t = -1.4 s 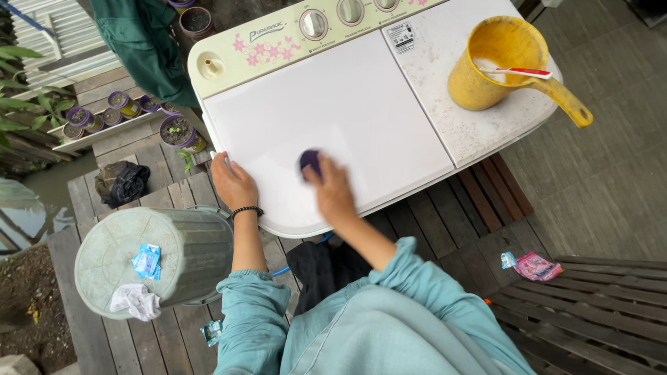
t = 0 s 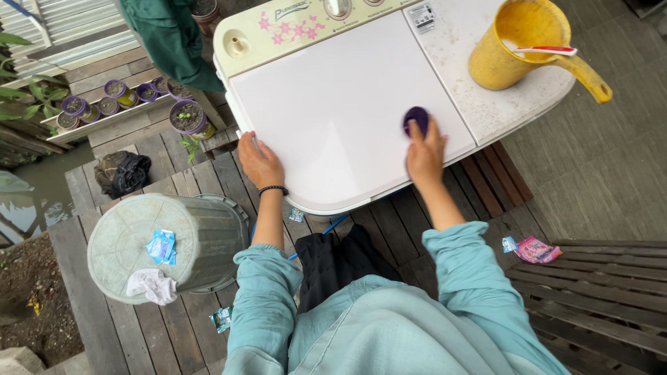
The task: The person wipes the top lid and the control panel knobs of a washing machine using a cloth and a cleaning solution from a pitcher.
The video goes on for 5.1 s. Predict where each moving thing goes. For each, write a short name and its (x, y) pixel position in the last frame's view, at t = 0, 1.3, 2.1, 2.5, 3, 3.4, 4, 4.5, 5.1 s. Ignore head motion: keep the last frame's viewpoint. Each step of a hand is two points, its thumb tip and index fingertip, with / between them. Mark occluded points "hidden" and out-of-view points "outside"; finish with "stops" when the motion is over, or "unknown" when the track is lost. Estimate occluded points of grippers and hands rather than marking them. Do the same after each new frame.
purple cloth: (416, 122) (245, 109) (338, 51) (259, 81) (300, 27) (267, 21) (265, 20) (245, 14) (254, 21)
left hand: (259, 142)/(252, 133) (243, 144)/(245, 140) (238, 114)/(240, 111) (228, 57)/(222, 48) (240, 39)/(228, 21) (242, 34)/(229, 22) (234, 28)/(226, 20) (228, 27)/(227, 21) (228, 26)/(228, 23)
right hand: (412, 139)/(409, 118) (254, 122)/(243, 115) (340, 71)/(336, 50) (270, 99)/(259, 83) (292, 48)/(298, 29) (265, 34)/(266, 24) (273, 35)/(263, 13) (248, 29)/(243, 8) (254, 41)/(253, 21)

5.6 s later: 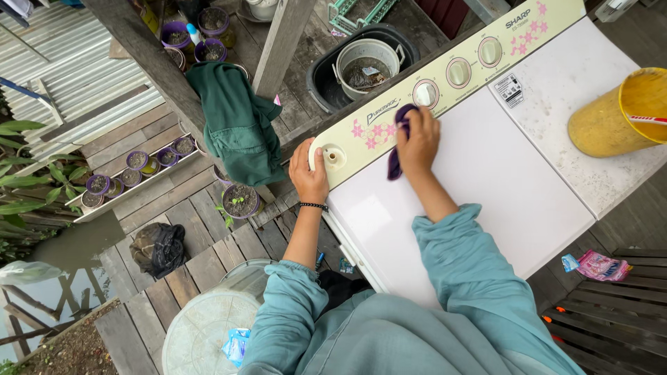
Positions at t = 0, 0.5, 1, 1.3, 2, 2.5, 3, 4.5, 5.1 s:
purple cloth: (402, 125) (358, 154) (323, 171) (313, 166) (324, 173) (339, 159) (345, 162) (314, 164) (327, 201)
left hand: (319, 149)/(312, 141) (308, 152)/(311, 141) (299, 144)/(315, 142) (287, 141)/(314, 139) (284, 141)/(313, 144) (267, 162)/(295, 149) (247, 187)/(277, 170) (306, 148)/(299, 135) (316, 193)/(303, 180)
right hand: (400, 128)/(407, 116) (356, 164)/(356, 145) (326, 184)/(320, 169) (315, 181)/(310, 163) (312, 147)/(307, 135) (328, 128)/(326, 119) (300, 168)/(302, 160) (367, 133)/(360, 108) (374, 137)/(368, 110)

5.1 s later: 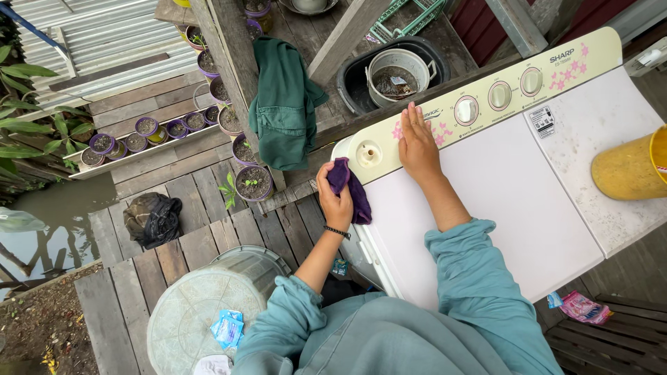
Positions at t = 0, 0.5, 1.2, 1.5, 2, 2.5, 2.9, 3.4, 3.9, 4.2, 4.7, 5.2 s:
purple cloth: (350, 190) (340, 156) (360, 168) (350, 154) (395, 226) (440, 207) (491, 229) (428, 288) (538, 213) (454, 280) (550, 228) (513, 249)
left hand: (342, 179)/(332, 165) (335, 140)/(331, 130) (355, 178)/(353, 155) (356, 163)/(341, 142) (395, 239)/(404, 213) (476, 221)/(492, 203) (530, 244)/(542, 191) (389, 269)/(377, 254) (398, 265)/(378, 254) (403, 265)/(379, 253) (394, 265)/(373, 252) (398, 266)/(383, 242)
right hand: (405, 137)/(405, 110) (406, 137)/(405, 110) (405, 139)/(404, 111) (405, 138)/(404, 110) (446, 162)/(448, 147) (517, 199)/(518, 189) (521, 227)/(528, 207) (420, 296)/(424, 273) (535, 221)/(533, 205) (448, 298)/(450, 280) (543, 233)/(550, 221) (518, 263)/(516, 247)

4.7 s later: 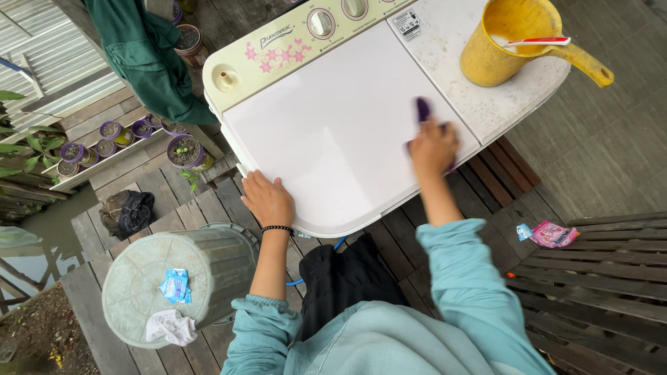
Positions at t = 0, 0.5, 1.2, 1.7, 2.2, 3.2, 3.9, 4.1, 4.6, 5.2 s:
purple cloth: (425, 127) (388, 151) (406, 130) (446, 119) (435, 117) (499, 56) (430, 87) (470, 46) (450, 88) (441, 69)
yellow plastic pitcher with toothbrush: (510, 40) (510, 40) (520, 46) (456, 17) (359, 75) (359, 59) (366, 61) stops
left hand: (278, 181)/(256, 171) (281, 181)/(260, 159) (500, 56)/(479, 52) (434, 41)/(418, 30) (350, 100)/(326, 92) (368, 79)/(339, 103) (384, 100)/(358, 121) (408, 104)/(390, 99) (409, 120)/(392, 113) (408, 117)/(389, 111)
right hand: (419, 133)/(425, 120) (395, 164)/(391, 148) (412, 145)/(405, 134) (434, 130)/(430, 119) (432, 123)/(428, 112) (494, 68)/(489, 54) (439, 99)/(426, 90) (468, 55)/(460, 43) (448, 102)/(437, 91) (439, 87)/(430, 73)

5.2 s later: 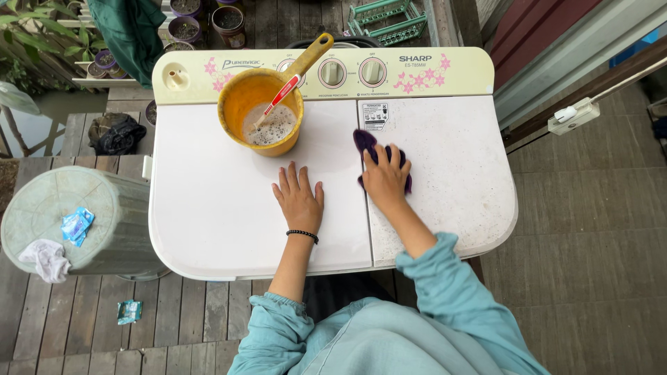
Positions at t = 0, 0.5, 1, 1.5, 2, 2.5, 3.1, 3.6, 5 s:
purple cloth: (377, 156) (381, 156) (393, 163) (406, 137) (403, 153) (406, 143) (404, 144) (401, 146) (403, 160)
right hand: (367, 172)/(366, 154) (367, 168)/(369, 150) (380, 176)/(383, 158) (393, 150)/(394, 128) (391, 168)/(388, 145) (392, 157)/(391, 135) (389, 153)/(388, 132) (387, 151)/(388, 132) (389, 167)/(388, 149)

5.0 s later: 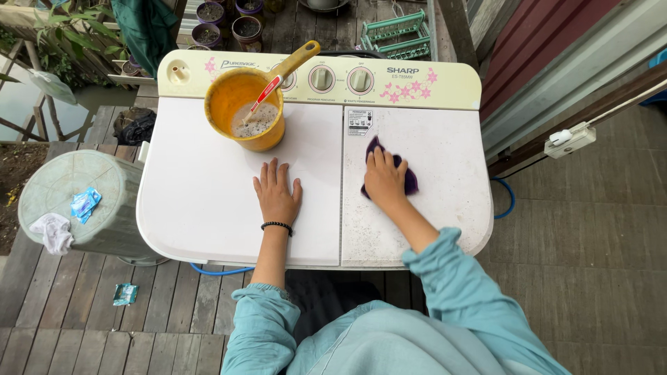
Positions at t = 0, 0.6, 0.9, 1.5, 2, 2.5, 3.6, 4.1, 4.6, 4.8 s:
purple cloth: (387, 167) (390, 144) (392, 164) (391, 162) (381, 168) (402, 163) (405, 164) (402, 168) (394, 183) (391, 174)
left hand: (296, 181)/(286, 166) (297, 180)/(286, 165) (297, 180)/(286, 165) (295, 181)/(284, 162) (295, 180)/(285, 163) (293, 182)/(282, 163) (294, 183)/(284, 165) (294, 180)/(284, 162) (332, 180)/(327, 164) (338, 180)/(334, 165)
right hand: (372, 171)/(373, 155) (376, 148)/(374, 127) (375, 167)/(376, 153) (374, 167)/(372, 148) (366, 169)/(363, 152) (384, 150)/(377, 137) (389, 155)/(379, 141) (385, 158)/(377, 142) (378, 170)/(376, 155) (376, 162)/(375, 149)

